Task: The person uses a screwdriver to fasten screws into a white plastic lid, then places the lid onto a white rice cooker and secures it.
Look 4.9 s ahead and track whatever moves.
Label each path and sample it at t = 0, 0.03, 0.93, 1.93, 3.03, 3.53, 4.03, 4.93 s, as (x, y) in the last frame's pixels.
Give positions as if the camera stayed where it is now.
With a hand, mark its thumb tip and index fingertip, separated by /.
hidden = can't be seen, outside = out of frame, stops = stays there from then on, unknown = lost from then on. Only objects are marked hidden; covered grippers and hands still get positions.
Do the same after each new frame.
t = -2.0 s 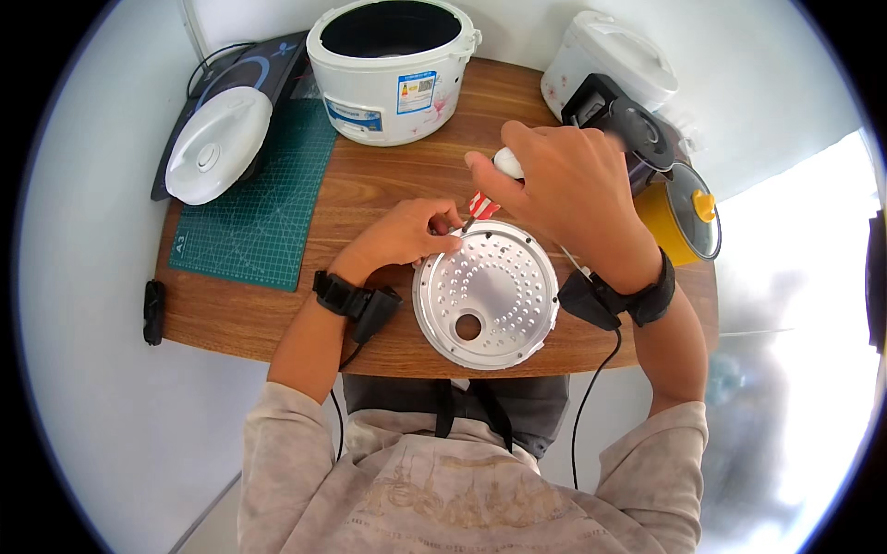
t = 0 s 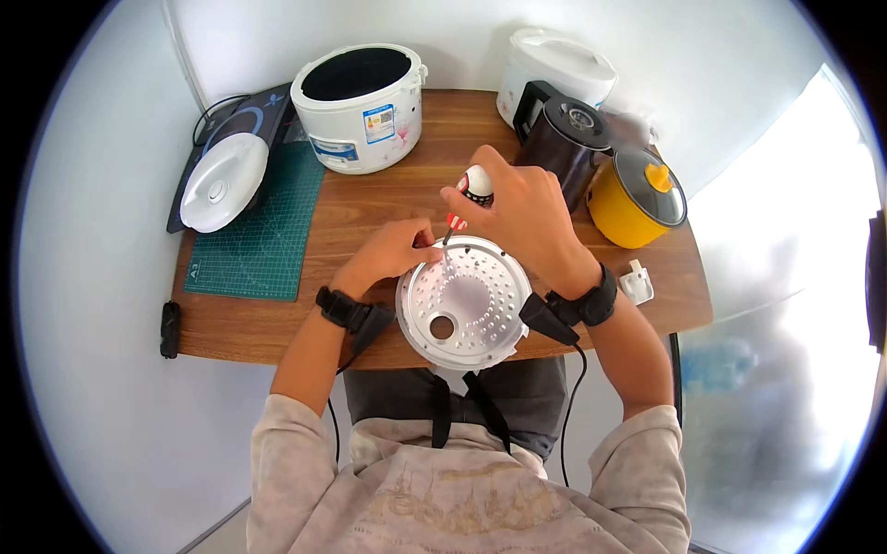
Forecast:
red and white flag-pattern screwdriver: (460, 217) (460, 219) (463, 190) (590, 247) (566, 276) (561, 271) (546, 269) (525, 260)
small metal screw: hidden hidden hidden hidden (449, 293) (443, 289) (432, 286) (417, 273)
left hand: (439, 256)/(425, 249) (440, 256)/(426, 250) (441, 253)/(428, 246) (477, 267)/(473, 262) (452, 306)/(440, 289) (446, 298)/(438, 289) (435, 295)/(424, 289) (423, 282)/(413, 271)
right hand: (446, 197)/(482, 180) (447, 199)/(482, 181) (442, 192)/(465, 158) (596, 220)/(626, 218) (605, 244)/(622, 243) (611, 241)/(620, 238) (579, 262)/(595, 234) (553, 264)/(575, 212)

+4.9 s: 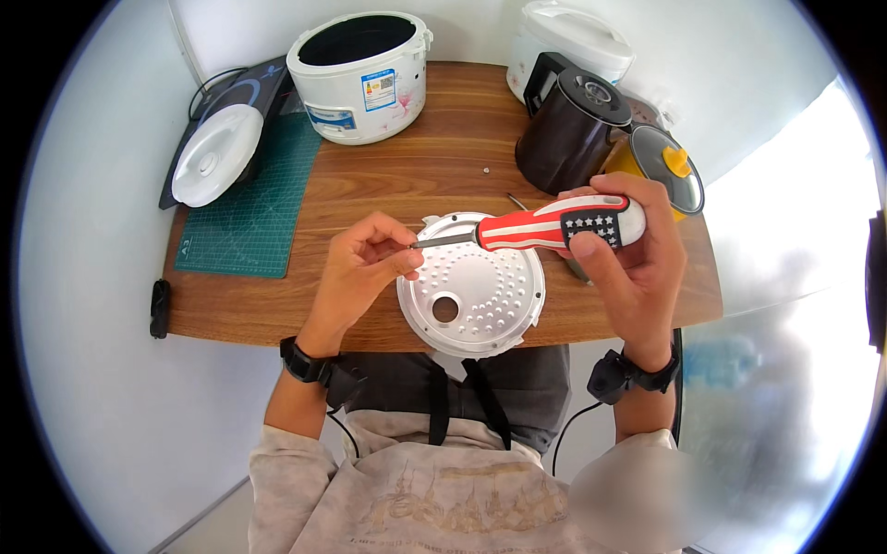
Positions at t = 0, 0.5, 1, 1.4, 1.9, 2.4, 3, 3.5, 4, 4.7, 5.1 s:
red and white flag-pattern screwdriver: (534, 230) (532, 216) (466, 212) (446, 206) (441, 209) (429, 213) (416, 198) (414, 221) (414, 207) (409, 224) (397, 205)
left hand: (419, 255)/(408, 243) (412, 274)/(399, 251) (424, 284)/(409, 251) (426, 284)/(412, 248) (427, 284)/(412, 248) (428, 284)/(412, 252) (427, 283)/(413, 254) (426, 243)/(411, 205) (426, 231)/(423, 206) (428, 245)/(416, 235) (413, 249)/(413, 236)
right hand: (566, 236)/(592, 178) (563, 221)/(592, 163) (477, 207)/(486, 164) (452, 203)/(463, 162) (448, 202)/(458, 165) (438, 206)/(441, 161) (411, 208)/(440, 176) (409, 172)/(464, 182) (417, 233)/(410, 184) (394, 189)/(419, 177) (399, 212)/(414, 176)

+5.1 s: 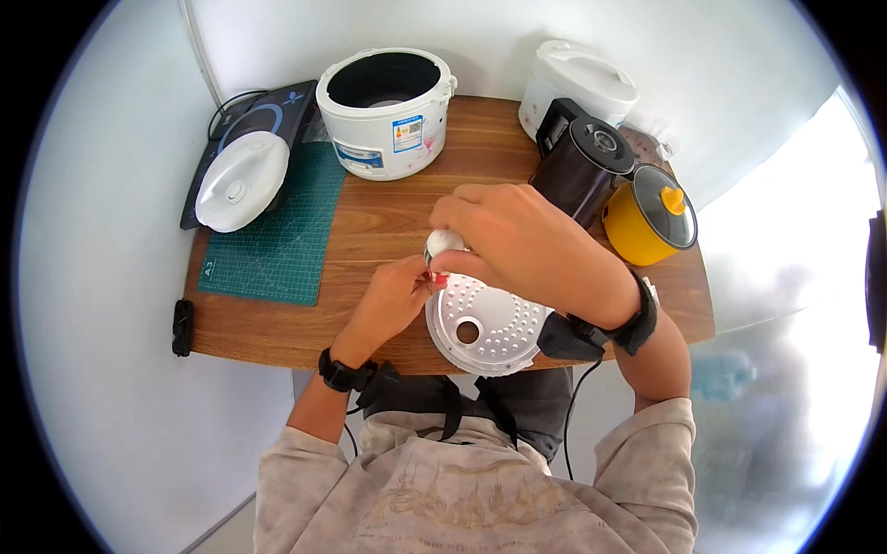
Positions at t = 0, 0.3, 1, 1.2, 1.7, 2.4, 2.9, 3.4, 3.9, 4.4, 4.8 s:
red and white flag-pattern screwdriver: (438, 258) (442, 271) (446, 255) (447, 262) (442, 248) (446, 248) (442, 267) (458, 250) (444, 269) (449, 247) (454, 251)
left hand: (437, 283)/(436, 270) (435, 280)/(435, 270) (442, 318)/(440, 280) (443, 315)/(436, 285) (441, 315)/(433, 285) (440, 316)/(435, 287) (439, 314)/(431, 288) (440, 316)/(436, 283) (440, 317)/(430, 292) (438, 316)/(435, 282) (440, 314)/(438, 282)
right hand: (440, 264)/(452, 233) (434, 250)/(468, 228) (436, 255)/(478, 243) (430, 239)/(451, 218) (433, 254)/(453, 224) (445, 259)/(454, 229) (433, 260)/(442, 229) (453, 253)/(479, 229) (438, 287)/(438, 252) (436, 263)/(443, 227) (455, 272)/(469, 235)

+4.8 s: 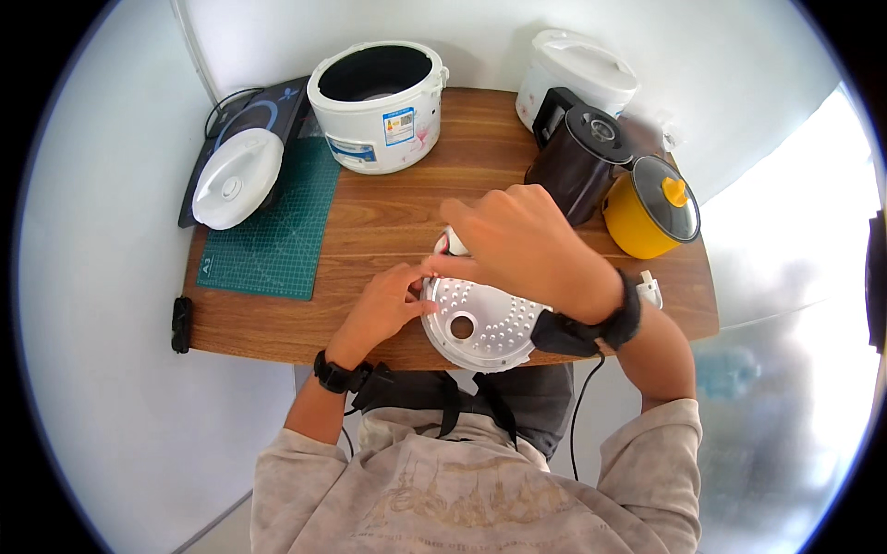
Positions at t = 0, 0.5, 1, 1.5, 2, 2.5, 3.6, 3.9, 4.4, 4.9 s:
red and white flag-pattern screwdriver: (445, 245) (445, 241) (442, 268) (457, 260) (492, 240) (596, 245) (609, 285) (592, 290) (549, 285) (529, 297)
small metal screw: hidden hidden hidden hidden hidden hidden hidden (465, 272) (440, 276) (427, 279)
left hand: (435, 309)/(433, 276) (437, 308)/(432, 275) (436, 310)/(430, 276) (435, 307)/(429, 277) (433, 305)/(425, 281) (447, 258)/(452, 242) (489, 254)/(496, 253) (437, 261)/(447, 261) (425, 276)/(439, 271) (416, 270)/(428, 270)
right hand: (446, 266)/(461, 228) (427, 248)/(451, 221) (427, 252)/(442, 217) (440, 274)/(472, 235) (491, 224)/(537, 217) (615, 221)/(644, 236) (640, 275)/(647, 278) (631, 286)/(640, 278) (587, 289)/(602, 271) (563, 321)/(579, 283)

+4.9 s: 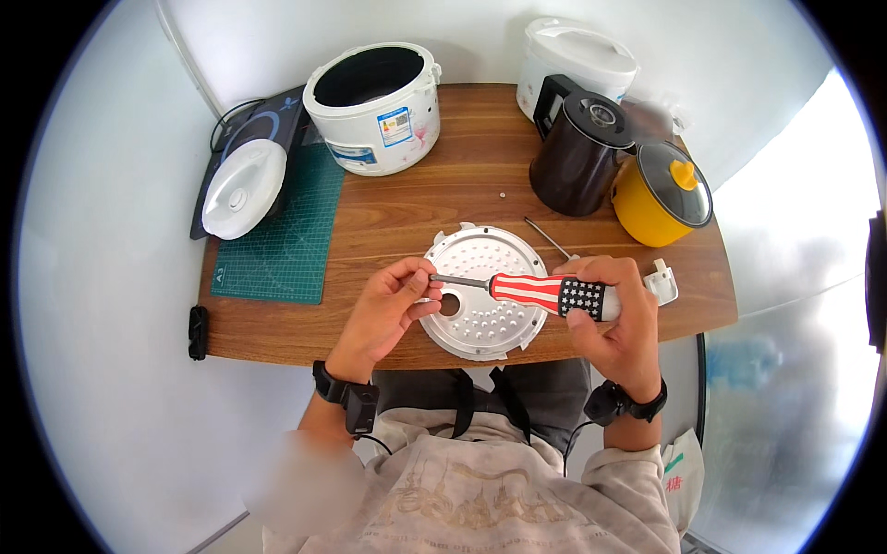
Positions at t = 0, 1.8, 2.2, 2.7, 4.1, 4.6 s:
red and white flag-pattern screwdriver: (529, 291) (459, 273) (443, 278) (441, 277) (402, 270) (413, 296)
small metal screw: (431, 277) (424, 305) (413, 312) (411, 313) hidden hidden
left hand: (419, 269)/(432, 269) (423, 299)/(416, 295) stops
right hand: (567, 315)/(581, 274) (461, 283)/(470, 221) (447, 283)/(452, 229) (446, 285)/(448, 230) (399, 290)/(402, 256) (394, 274)/(424, 253)

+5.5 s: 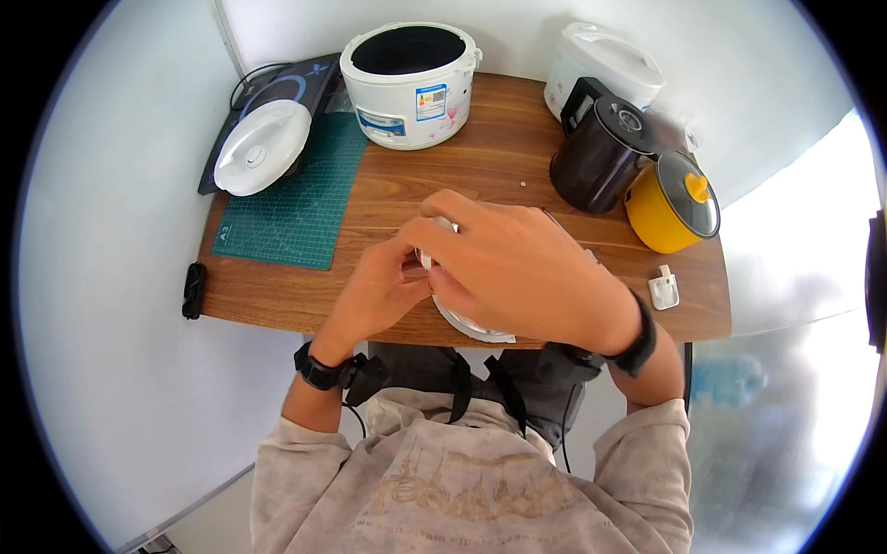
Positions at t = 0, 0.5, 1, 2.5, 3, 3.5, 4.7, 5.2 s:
red and white flag-pattern screwdriver: (427, 255) (449, 256) (441, 257) (429, 233) (433, 238) (437, 230) (448, 245) (435, 240)
round white lid with dimpled metal plate: (482, 327) (489, 309) (486, 320) (490, 287) stops
left hand: (446, 280)/(443, 247) (449, 304)/(448, 271) (440, 282)/(440, 253) (444, 299)/(432, 258) stops
right hand: (433, 276)/(427, 243) (439, 257)/(478, 250) (430, 268)/(444, 241) (435, 248)/(429, 211) (416, 212)/(442, 188) (436, 239)/(453, 204) (442, 210)/(486, 206) (446, 252)/(436, 219)

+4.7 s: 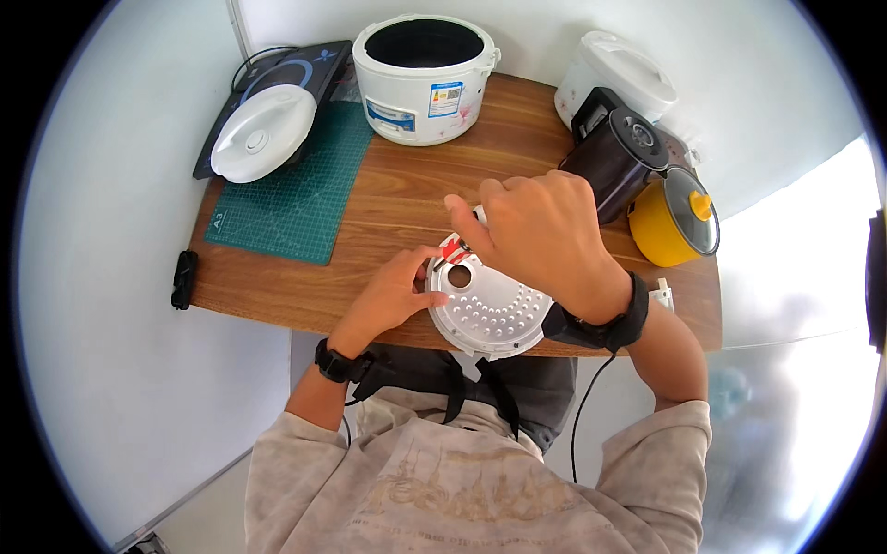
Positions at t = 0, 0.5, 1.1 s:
right hand: (454, 213)/(499, 213) (458, 258)/(450, 223) (433, 214)/(464, 200)

